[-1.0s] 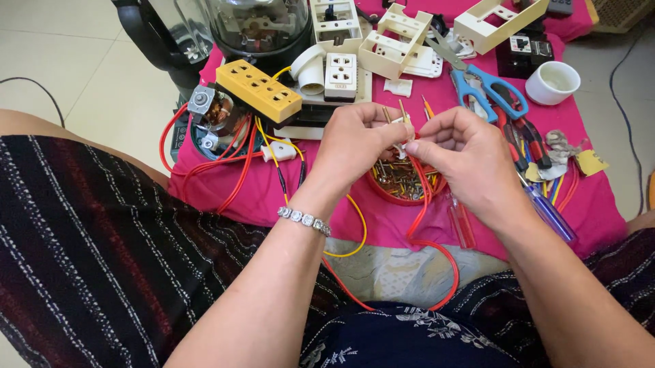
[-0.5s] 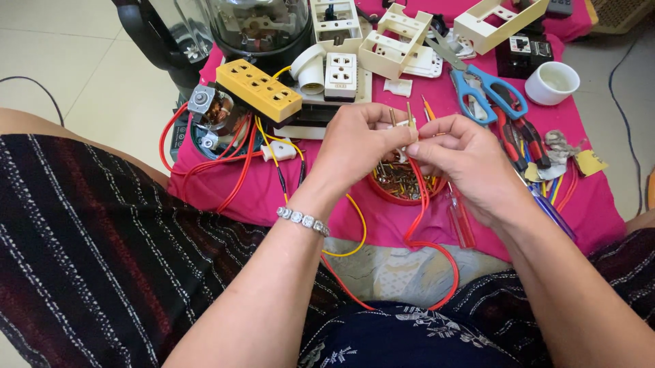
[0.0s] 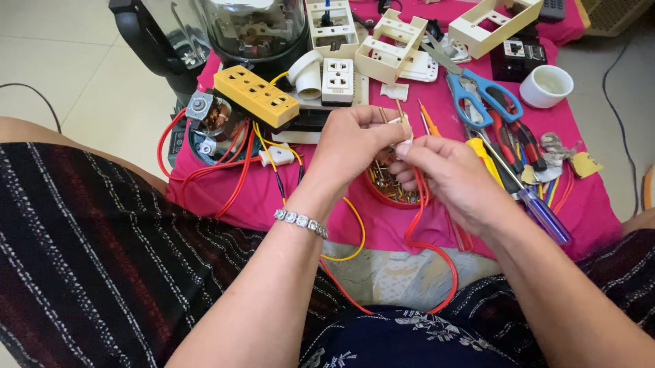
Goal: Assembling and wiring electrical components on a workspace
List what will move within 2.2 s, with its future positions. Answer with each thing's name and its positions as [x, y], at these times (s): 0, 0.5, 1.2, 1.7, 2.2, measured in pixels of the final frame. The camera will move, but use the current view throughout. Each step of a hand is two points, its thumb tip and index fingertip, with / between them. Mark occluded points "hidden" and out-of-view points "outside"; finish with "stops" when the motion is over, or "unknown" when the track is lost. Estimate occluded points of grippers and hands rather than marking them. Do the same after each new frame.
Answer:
white two-pin plug with red cord: [400, 135] [392, 134] [373, 127] [376, 121] [377, 121]
blue-handled scissors: [466, 83] [466, 83] [466, 83] [446, 75] [428, 80]
small white plug cover: [472, 111] [472, 111] [472, 111] [476, 99] [470, 95]
left hand: [405, 133]/[400, 124] [399, 128]/[391, 119] [385, 135]/[374, 115] [388, 130]/[380, 112] [389, 129]/[382, 112]
right hand: [397, 146]/[397, 154] [409, 139]/[404, 154] [503, 112]/[517, 106] [494, 107]/[493, 107] [490, 115]/[491, 113]

